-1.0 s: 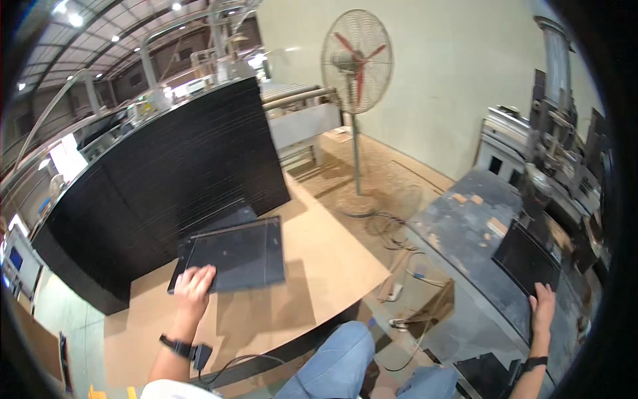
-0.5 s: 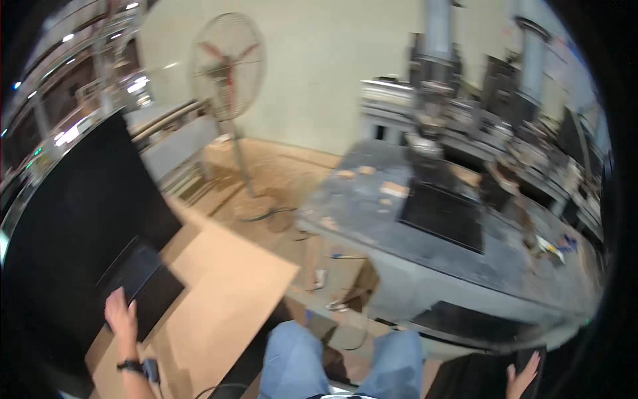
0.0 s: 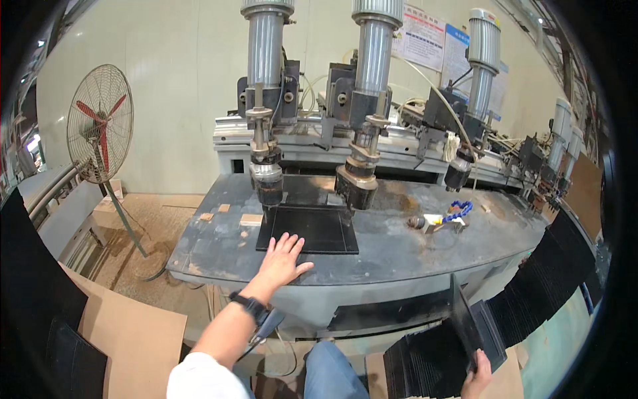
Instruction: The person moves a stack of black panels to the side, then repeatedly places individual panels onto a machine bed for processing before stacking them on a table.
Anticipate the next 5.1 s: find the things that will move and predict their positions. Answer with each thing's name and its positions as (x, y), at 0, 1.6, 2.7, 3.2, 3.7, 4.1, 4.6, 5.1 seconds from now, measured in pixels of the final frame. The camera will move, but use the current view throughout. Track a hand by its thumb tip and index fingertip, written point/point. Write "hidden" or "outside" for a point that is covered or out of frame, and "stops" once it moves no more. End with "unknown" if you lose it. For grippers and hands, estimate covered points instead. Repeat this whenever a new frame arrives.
black rectangular panel: (307, 229) (59, 355) hidden hidden hidden hidden hidden hidden
black rectangular panel: (464, 321) (306, 229) (292, 295) (159, 357) outside (62, 370) (64, 353) (69, 357)
black rectangular panel: (488, 334) (488, 334) (451, 305) (330, 250) (301, 227) (303, 226) (272, 245) (272, 245)
left hand: (310, 269)/(299, 244) (106, 356)/(85, 337) (271, 323)/(281, 311) (149, 396)/(149, 384) outside unknown

